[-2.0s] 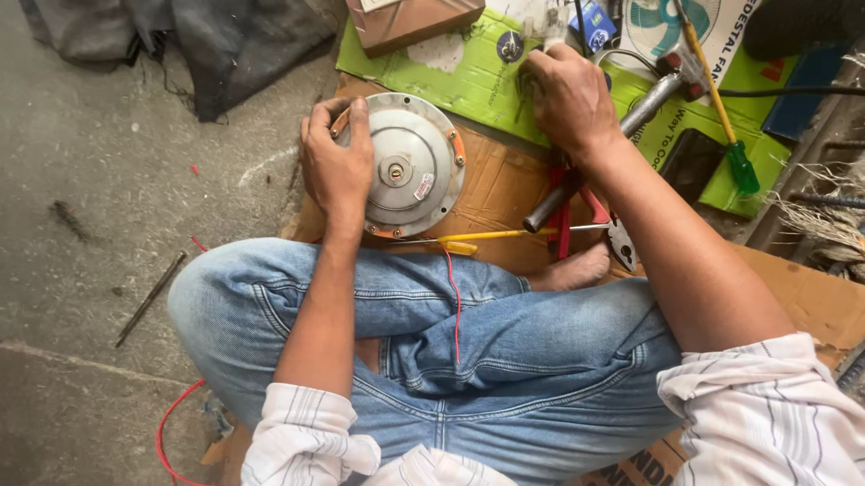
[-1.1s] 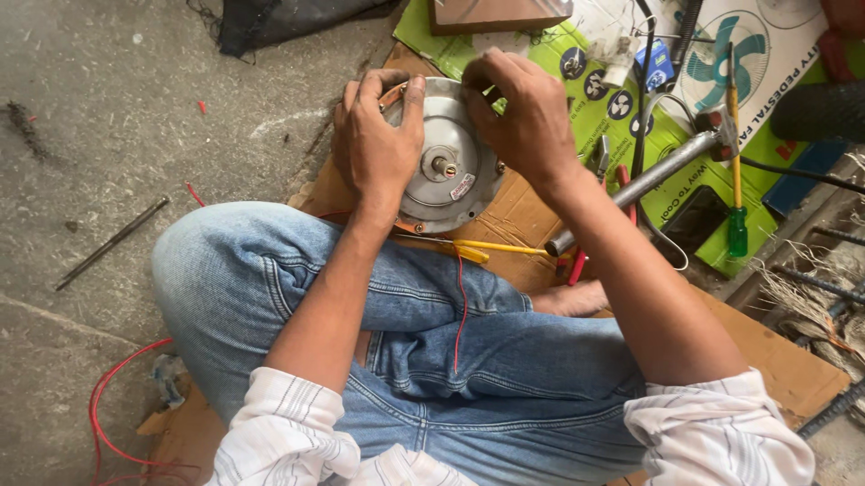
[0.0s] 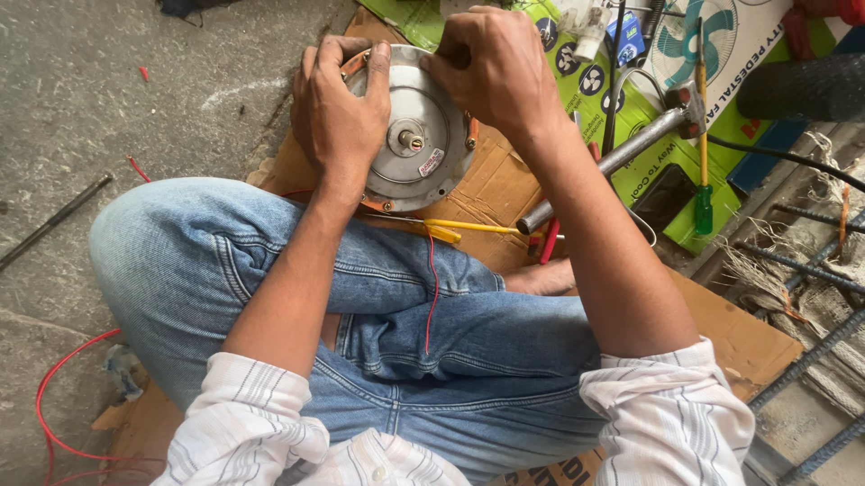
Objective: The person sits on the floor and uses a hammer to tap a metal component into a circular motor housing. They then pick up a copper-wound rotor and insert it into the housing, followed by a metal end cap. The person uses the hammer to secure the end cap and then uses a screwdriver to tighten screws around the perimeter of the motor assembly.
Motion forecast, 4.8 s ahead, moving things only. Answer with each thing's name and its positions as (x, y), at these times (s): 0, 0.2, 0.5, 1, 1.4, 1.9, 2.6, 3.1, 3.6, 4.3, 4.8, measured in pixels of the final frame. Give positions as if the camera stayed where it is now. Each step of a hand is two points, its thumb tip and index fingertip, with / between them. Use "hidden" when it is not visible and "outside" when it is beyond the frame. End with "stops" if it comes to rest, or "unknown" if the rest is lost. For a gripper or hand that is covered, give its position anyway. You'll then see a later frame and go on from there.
left hand: (384, 49)/(360, 53) (377, 45)/(359, 54) (372, 44)/(362, 54) (374, 42)/(365, 50) (370, 44)/(363, 52) (364, 45)/(361, 51) (366, 43)/(360, 52) (368, 45)/(361, 53) (371, 44)/(359, 57) (367, 44)/(353, 60) (374, 41)/(354, 55)
right hand: (432, 58)/(449, 57) (431, 54)/(444, 47) (426, 59)/(449, 49) (439, 65)/(440, 50) (445, 67)/(435, 60) (430, 61)/(438, 53) (435, 62)/(436, 48) (442, 66)/(438, 43) (437, 69)/(436, 61) (441, 72)/(440, 60) unknown

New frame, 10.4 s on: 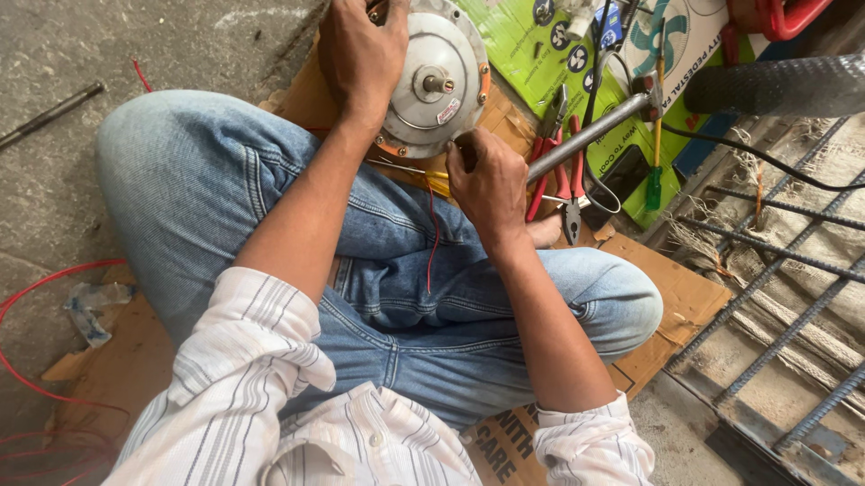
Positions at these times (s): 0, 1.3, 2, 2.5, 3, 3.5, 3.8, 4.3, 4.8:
right hand: (450, 144)/(461, 143) (544, 28)/(546, 15) (480, 28)/(475, 5) (472, 33)/(465, 18) (467, 27)/(468, 19) (467, 25)/(469, 16) (469, 23)/(469, 18) (462, 21)/(467, 15) (468, 38)/(465, 34)

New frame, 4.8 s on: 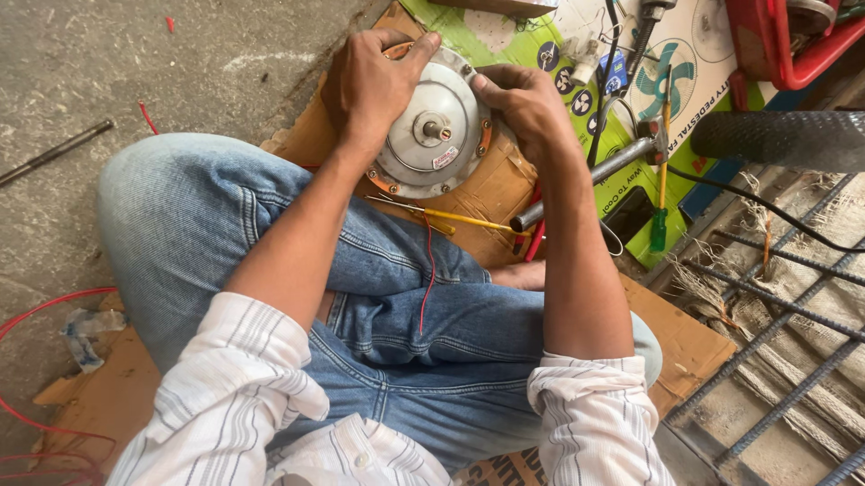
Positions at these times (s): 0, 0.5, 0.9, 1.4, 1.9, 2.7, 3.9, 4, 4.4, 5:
round silver motor housing: (426, 123) (425, 117) (426, 120) (425, 120) (427, 117) (425, 117) (418, 117) (420, 115) stops
left hand: (443, 33)/(414, 43) (444, 21)/(414, 42) (450, 14)/(426, 43) (452, 13)/(424, 38) (451, 15)/(415, 22) (453, 13)/(425, 16) (429, 27)/(402, 40) (428, 29)/(400, 40) (377, 33)/(366, 21) (460, 104)/(439, 81)
right hand: (473, 80)/(471, 75) (473, 65)/(470, 55) (460, 51)/(476, 47) (465, 54)/(480, 55) (469, 60)/(480, 62) (430, 127)/(444, 94) (550, 58)/(549, 53) (544, 50)/(546, 40) (538, 70)/(539, 68) (466, 156)/(469, 150)

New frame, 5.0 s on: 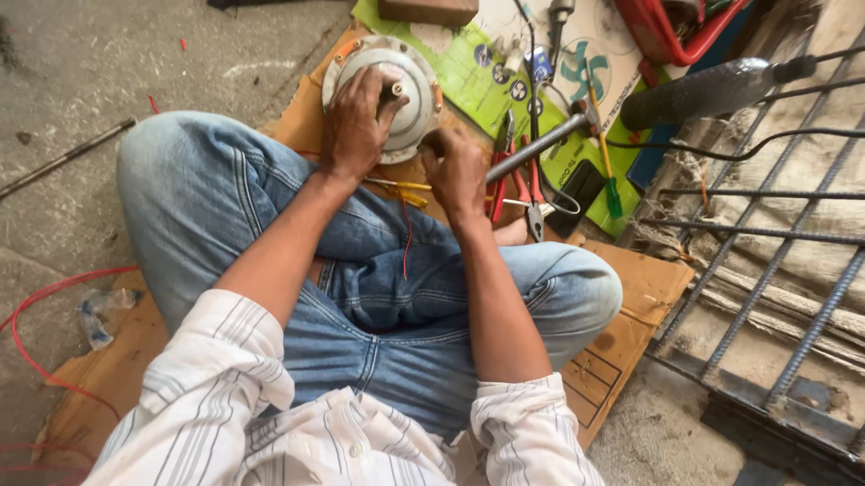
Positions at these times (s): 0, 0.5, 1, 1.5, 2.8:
left hand: (412, 91)/(393, 75) (408, 101)/(396, 74) (413, 100)/(401, 75) (407, 106)/(401, 81) (373, 105)/(361, 44)

